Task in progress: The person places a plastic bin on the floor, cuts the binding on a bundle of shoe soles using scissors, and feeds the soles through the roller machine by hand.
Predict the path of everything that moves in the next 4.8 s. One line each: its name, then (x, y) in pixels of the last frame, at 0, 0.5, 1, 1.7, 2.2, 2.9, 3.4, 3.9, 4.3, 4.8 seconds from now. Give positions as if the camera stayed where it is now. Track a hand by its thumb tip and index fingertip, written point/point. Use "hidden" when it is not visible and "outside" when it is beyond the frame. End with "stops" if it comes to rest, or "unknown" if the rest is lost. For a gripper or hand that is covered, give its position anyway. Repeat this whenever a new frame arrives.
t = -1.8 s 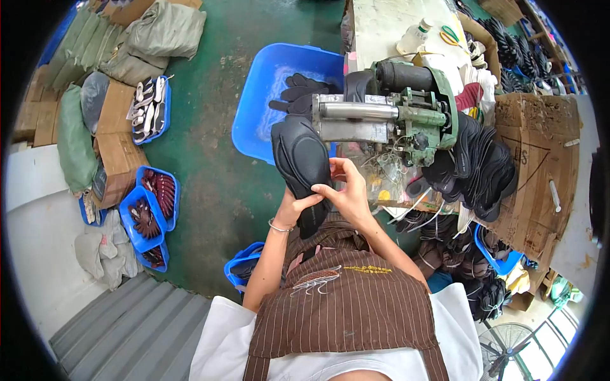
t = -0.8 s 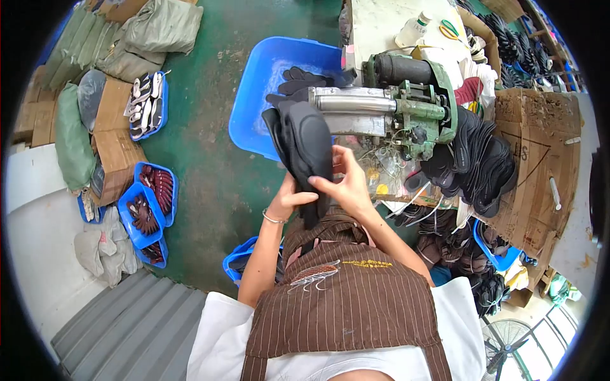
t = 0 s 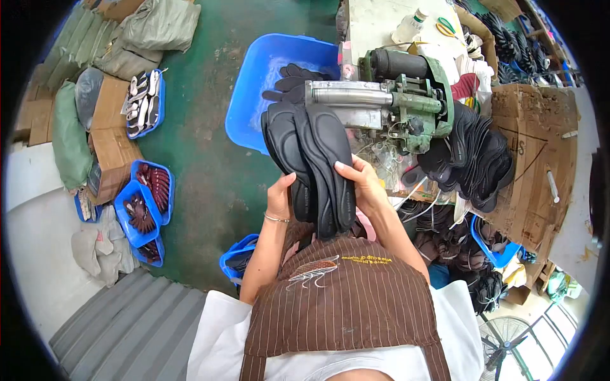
stack of black insoles: (313, 164) (316, 159) (318, 161) (326, 161) (326, 161) (373, 149) (414, 161) (511, 131) (472, 74) (462, 77)
stack of black insoles: (479, 155) (479, 155) (479, 155) (479, 155) (479, 155) (479, 155) (479, 155) (484, 152) (488, 150) (491, 148)
black insole: hidden hidden hidden hidden hidden (301, 159) (344, 140) hidden hidden hidden
left hand: (292, 173)/(304, 156) (312, 175)/(311, 156) (321, 181)/(317, 160) (295, 168)/(305, 157) (313, 169)/(312, 154) (302, 163)/(319, 163) (342, 136)/(354, 142) (314, 176)/(316, 175) (284, 214)/(285, 213) (293, 207)/(293, 204)
right hand: (338, 165)/(331, 155) (337, 173)/(337, 156) (341, 175)/(338, 158) (364, 166)/(356, 154) (350, 169)/(347, 156) (386, 164)/(376, 145) (423, 184)/(416, 161) (528, 139)/(515, 126) (481, 67)/(475, 65) (502, 131)/(514, 135)

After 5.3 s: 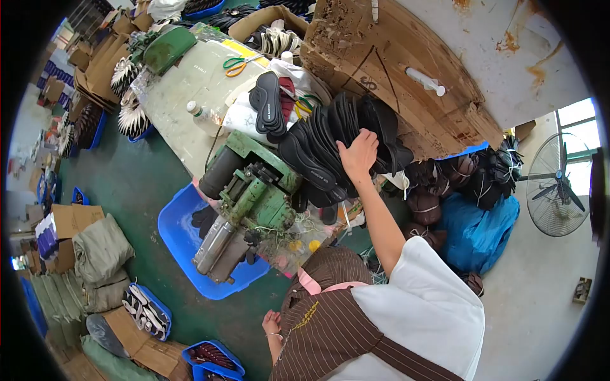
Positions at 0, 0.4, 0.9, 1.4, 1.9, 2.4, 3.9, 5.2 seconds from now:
stack of black insoles: (351, 133) (346, 110) (236, 300) (224, 308) (231, 324) (229, 318) (215, 310) (225, 320)
black insole: hidden hidden hidden (233, 300) (253, 276) hidden hidden hidden
left hand: (274, 313)/(272, 309) (280, 310)/(275, 304) (242, 340)/(224, 286) (244, 319)/(222, 312) (232, 334)/(223, 320) (239, 319)/(227, 312) (209, 325)/(209, 306) (219, 319)/(211, 314)
right hand: (342, 142)/(365, 130) (336, 133)/(366, 114) (254, 318)/(243, 297) (251, 316)/(246, 305) (255, 280)/(252, 275) (250, 298)/(252, 295) (228, 319)/(226, 315) (241, 278)/(237, 272)

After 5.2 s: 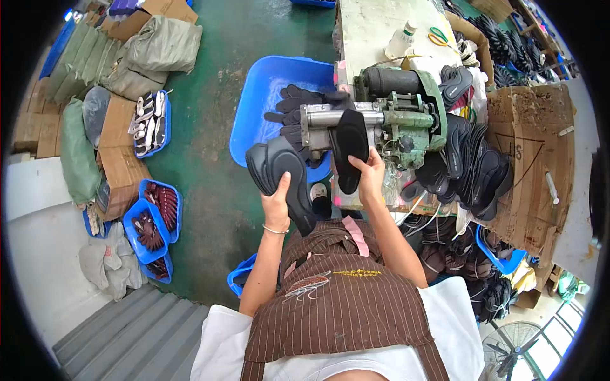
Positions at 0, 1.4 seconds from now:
stack of black insoles: (281, 181) (297, 189)
left hand: (287, 175)/(278, 163) (287, 171)/(299, 168)

